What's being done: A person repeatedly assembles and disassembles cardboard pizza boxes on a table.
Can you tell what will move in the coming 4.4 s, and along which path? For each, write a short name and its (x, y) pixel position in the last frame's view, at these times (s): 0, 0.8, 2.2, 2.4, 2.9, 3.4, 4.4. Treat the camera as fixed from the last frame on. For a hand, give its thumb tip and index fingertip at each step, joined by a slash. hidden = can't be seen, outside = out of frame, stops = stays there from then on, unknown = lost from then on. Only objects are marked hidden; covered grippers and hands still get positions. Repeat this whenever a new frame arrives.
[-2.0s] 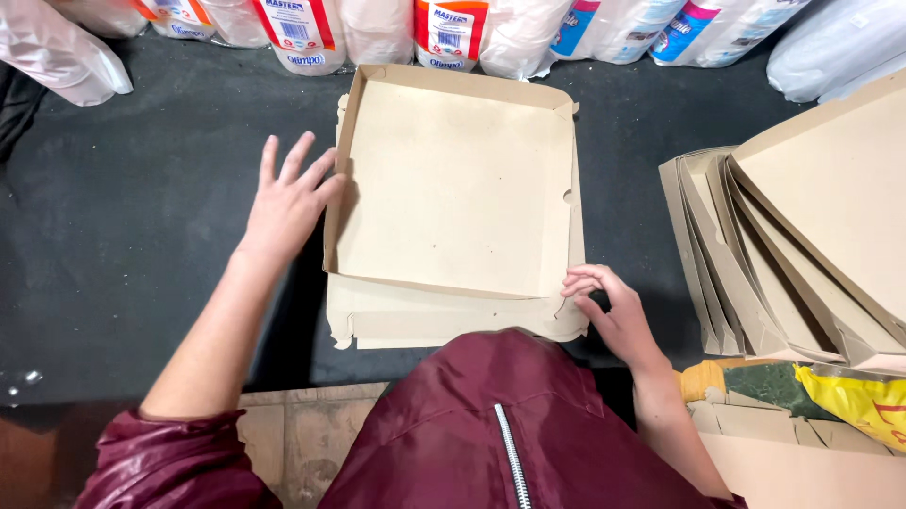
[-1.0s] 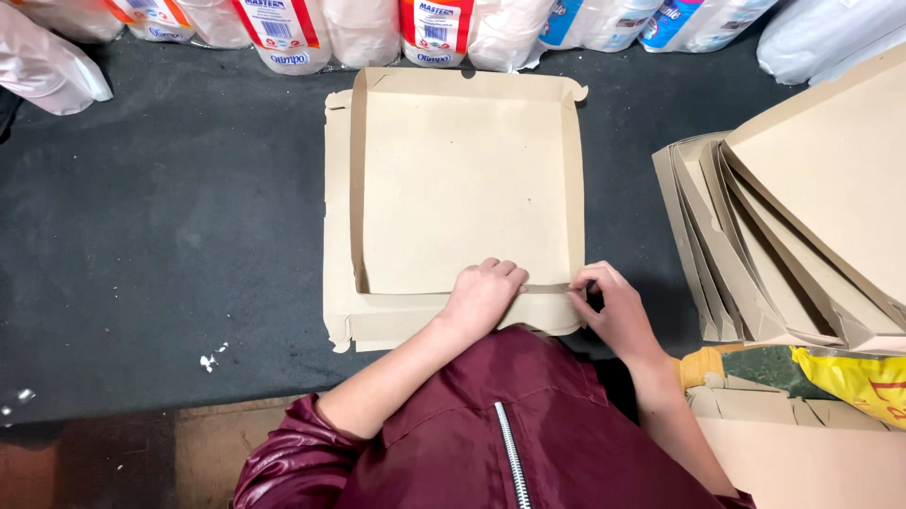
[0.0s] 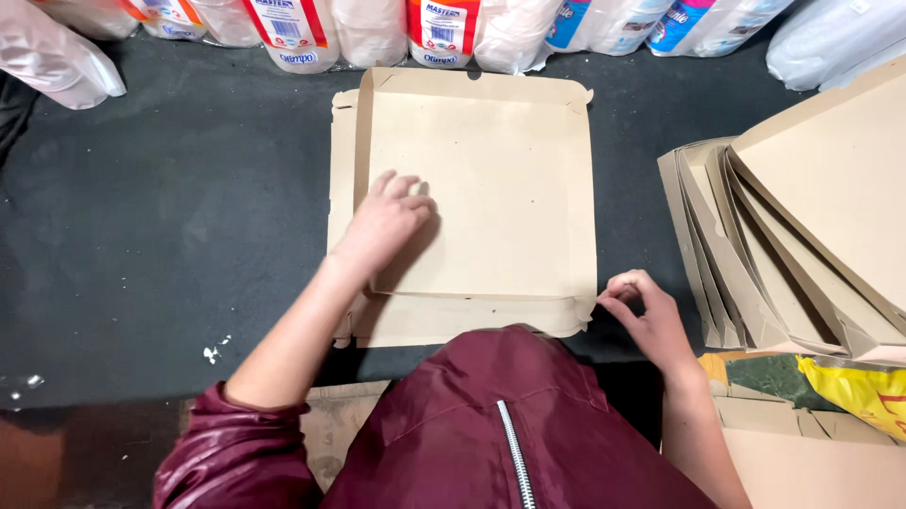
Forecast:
brown cardboard pizza box: (477, 184) (483, 194) (475, 192) (509, 170) (500, 98) (462, 208) (464, 202)
left hand: (433, 224)/(432, 223) (490, 312)/(479, 303) (479, 311)/(493, 286) (388, 276)/(422, 249) (355, 234)/(360, 242) (358, 277)/(343, 286) (368, 102)/(363, 79)
right hand: (599, 300)/(609, 292) (585, 298)/(589, 289) (606, 294)/(618, 266) (662, 274)/(695, 255) (629, 210)/(661, 171) (567, 266)/(593, 244) (558, 264)/(592, 241)

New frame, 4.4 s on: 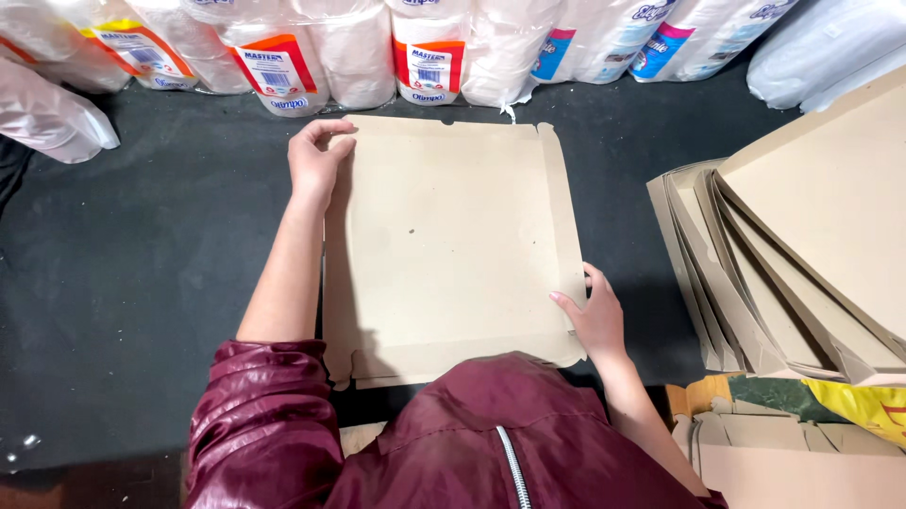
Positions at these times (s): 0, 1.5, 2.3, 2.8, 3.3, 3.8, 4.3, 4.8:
brown cardboard pizza box: (838, 201) hidden hidden (603, 150) (485, 255) (429, 221) stops
left hand: (356, 142)/(351, 121) (480, 355)/(497, 322) (481, 355)/(496, 324) (489, 357)/(499, 384) (498, 366)/(515, 358) (494, 320)/(492, 319) stops

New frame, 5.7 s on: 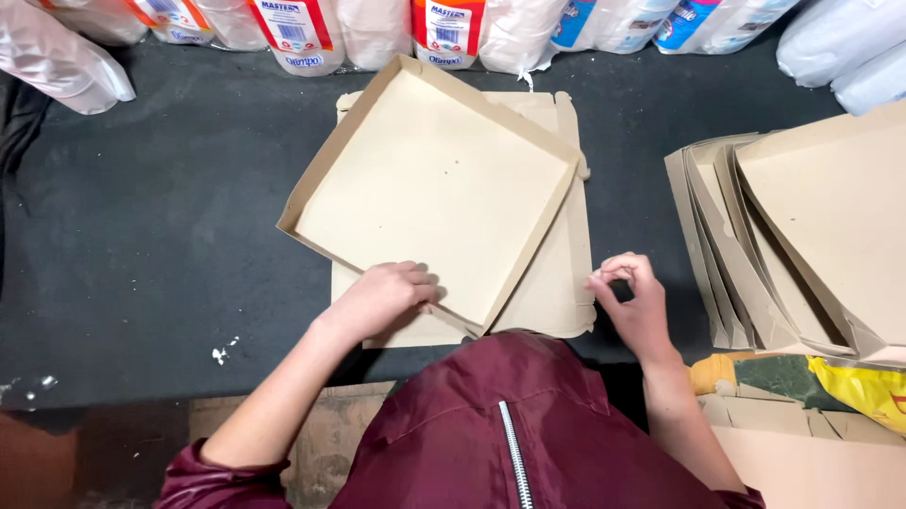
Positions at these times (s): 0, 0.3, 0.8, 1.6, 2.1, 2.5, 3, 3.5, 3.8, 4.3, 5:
brown cardboard pizza box: (433, 194) (448, 183) (450, 184) (463, 196) (452, 188) (456, 181) (458, 186) (461, 190) (447, 212) (430, 183) (432, 183)
left hand: (435, 311)/(426, 307) (511, 292)/(501, 289) (514, 289)/(503, 291) (350, 249)/(355, 251) (480, 308)/(468, 306) (519, 291)/(511, 294) (519, 295)/(509, 298) (358, 216)/(362, 209) (362, 272)/(354, 275) (502, 281)/(491, 279) (500, 280)/(491, 281)
right hand: (589, 280)/(602, 271) (540, 311)/(542, 297) (552, 294)/(554, 282) (632, 271)/(671, 218) (578, 291)/(593, 247) (558, 303)/(560, 257) (563, 302)/(565, 256) (600, 288)/(642, 236) (647, 258)/(692, 213) (556, 307)/(550, 283) (562, 282)/(560, 280)

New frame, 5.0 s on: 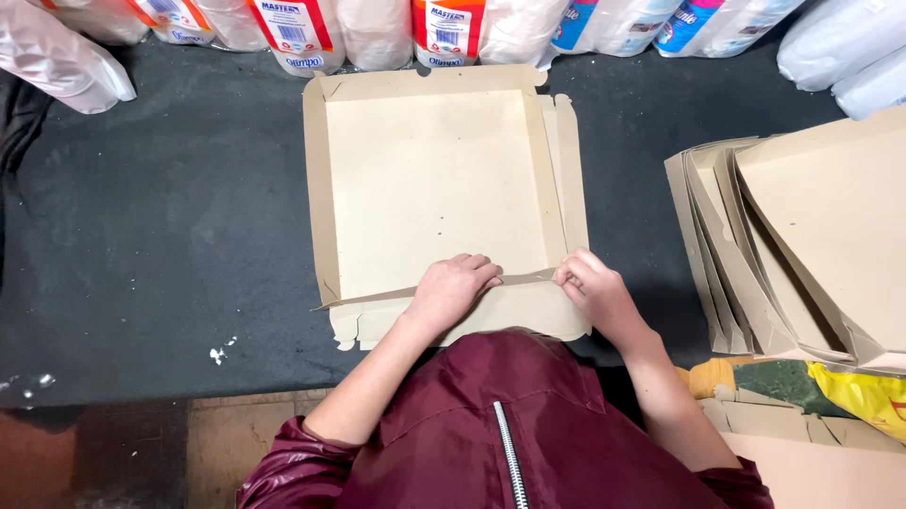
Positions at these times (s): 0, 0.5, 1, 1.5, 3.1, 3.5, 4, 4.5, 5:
brown cardboard pizza box: (432, 184) (488, 171) (491, 104) (461, 216) (391, 294) stops
brown cardboard pizza box: (847, 219) (847, 219) (847, 219) (847, 219) hidden (596, 153) (494, 215) (466, 186) (466, 180)
left hand: (500, 281)/(491, 282) (413, 298)/(423, 263) (325, 220)/(333, 233) (364, 277)/(343, 290) (500, 313)/(489, 245) (477, 310)/(459, 253) (462, 322)/(465, 298) (460, 291)/(461, 290) (468, 282)/(463, 284)
right hand: (562, 283)/(561, 282) (610, 270)/(626, 267) (635, 207)/(690, 155) (568, 288)/(599, 260) unknown

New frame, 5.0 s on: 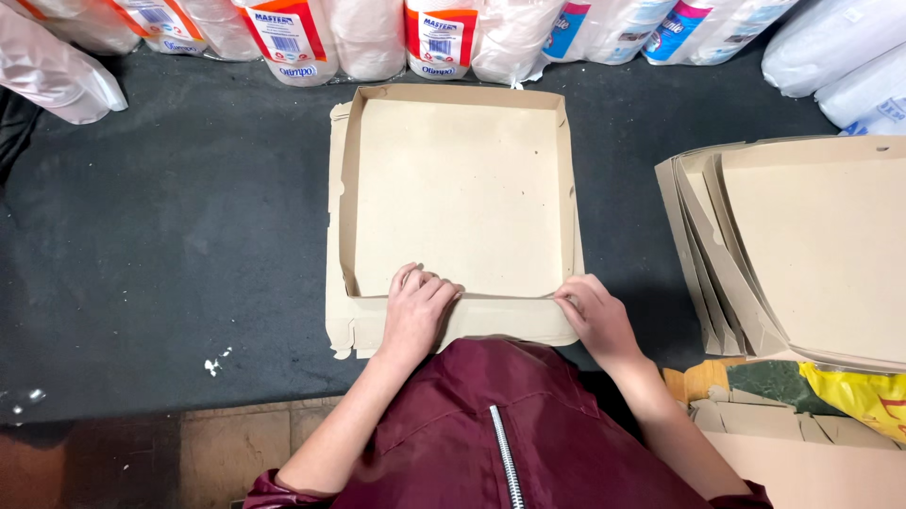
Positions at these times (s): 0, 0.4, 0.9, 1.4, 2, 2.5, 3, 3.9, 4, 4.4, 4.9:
brown cardboard pizza box: (459, 191) (459, 194) (458, 196) (454, 204) (434, 194) (465, 174) (463, 176) (470, 204) (477, 210) (445, 204) (444, 205)
left hand: (461, 291)/(457, 293) (459, 289)/(455, 294) (334, 257)/(345, 250) (346, 294)/(341, 289) (471, 323)/(457, 322) (536, 299)/(527, 297) (529, 294)/(526, 292) (511, 351)/(507, 339) (525, 375)/(525, 343) (473, 310)/(466, 309) (479, 307)/(467, 313)
right hand: (559, 299)/(559, 296) (570, 306)/(581, 294) (602, 269)/(601, 256) (619, 282)/(619, 272) (547, 262)/(560, 225) (552, 301)/(547, 297) (554, 299)/(560, 289) (533, 302)/(516, 277) (541, 291)/(531, 275) (570, 283)/(575, 273) (549, 300)/(544, 302)

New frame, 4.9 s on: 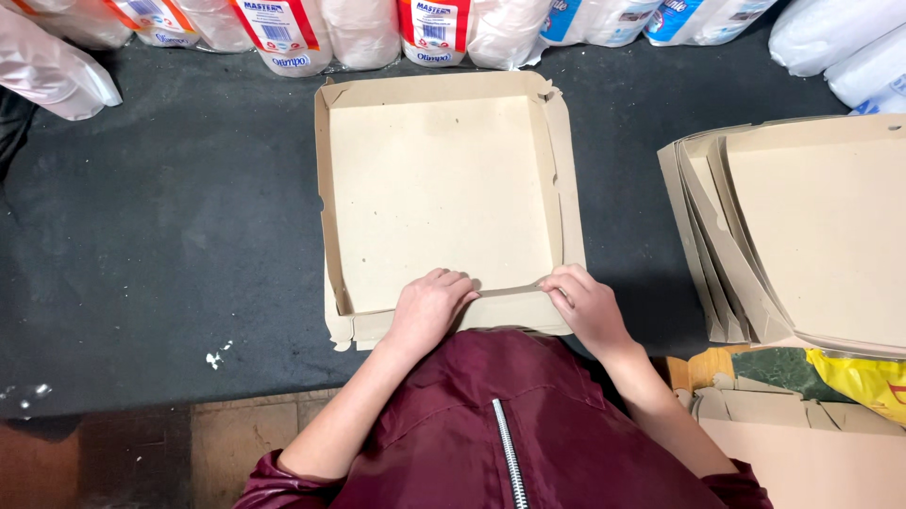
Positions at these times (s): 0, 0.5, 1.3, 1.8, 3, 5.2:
brown cardboard pizza box: (440, 191) (447, 190) (452, 173) (449, 170) (460, 174) (455, 209)
left hand: (478, 294)/(466, 301) (391, 233)/(394, 230) (464, 287)/(449, 284) (481, 281)/(469, 284) (434, 285)/(437, 266) (523, 271)/(514, 212)
right hand: (549, 287)/(545, 288) (566, 295)/(571, 277) (593, 274)/(593, 258) (534, 292)/(526, 287) (588, 289)/(596, 260) outside

